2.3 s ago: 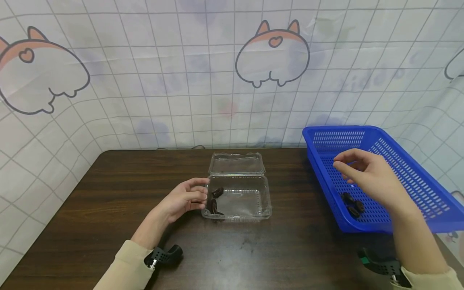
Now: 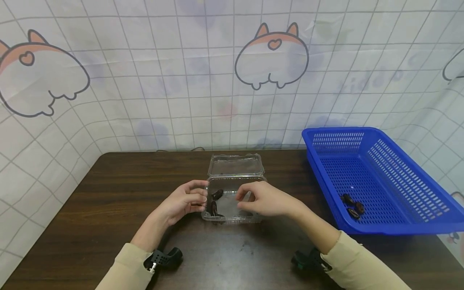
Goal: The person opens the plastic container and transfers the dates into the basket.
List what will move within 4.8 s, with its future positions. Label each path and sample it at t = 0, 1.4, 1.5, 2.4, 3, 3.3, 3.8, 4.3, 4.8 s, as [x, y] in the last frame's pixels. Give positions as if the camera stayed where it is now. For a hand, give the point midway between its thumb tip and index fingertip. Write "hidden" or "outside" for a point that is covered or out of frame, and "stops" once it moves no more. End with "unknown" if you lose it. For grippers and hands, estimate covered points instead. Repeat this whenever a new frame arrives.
right hand: [236, 201] [224, 204] [223, 205] [219, 206] [218, 203] [220, 199] [221, 194] [218, 196] [217, 196]

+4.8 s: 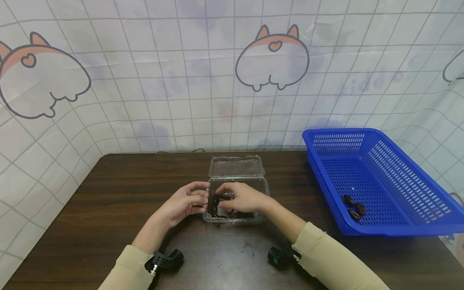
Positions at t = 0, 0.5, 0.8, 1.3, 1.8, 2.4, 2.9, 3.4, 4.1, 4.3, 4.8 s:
dark brown date: [217, 199] [217, 199] [216, 201] [219, 204] [221, 206] [223, 206] [223, 206] [225, 206] [230, 205] [233, 205] [236, 206]
right hand: [218, 197] [216, 197] [216, 199] [219, 202] [221, 204] [221, 204] [222, 204] [224, 202] [228, 202] [230, 202] [233, 203]

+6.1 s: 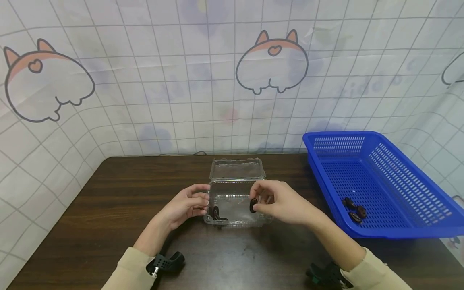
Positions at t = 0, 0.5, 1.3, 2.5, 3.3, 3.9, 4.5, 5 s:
dark brown date: [253, 205] [259, 203] [264, 197] [291, 191] [313, 187] [330, 183] [336, 181] [343, 179]
right hand: [250, 202] [256, 200] [262, 194] [288, 186] [309, 183] [325, 179] [332, 177] [340, 175]

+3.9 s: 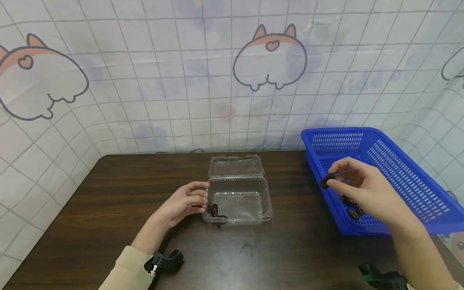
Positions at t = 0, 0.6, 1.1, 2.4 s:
dark brown date: [328, 180] [334, 178] [341, 177] [353, 183]
right hand: [323, 177] [330, 175] [338, 173] [349, 177]

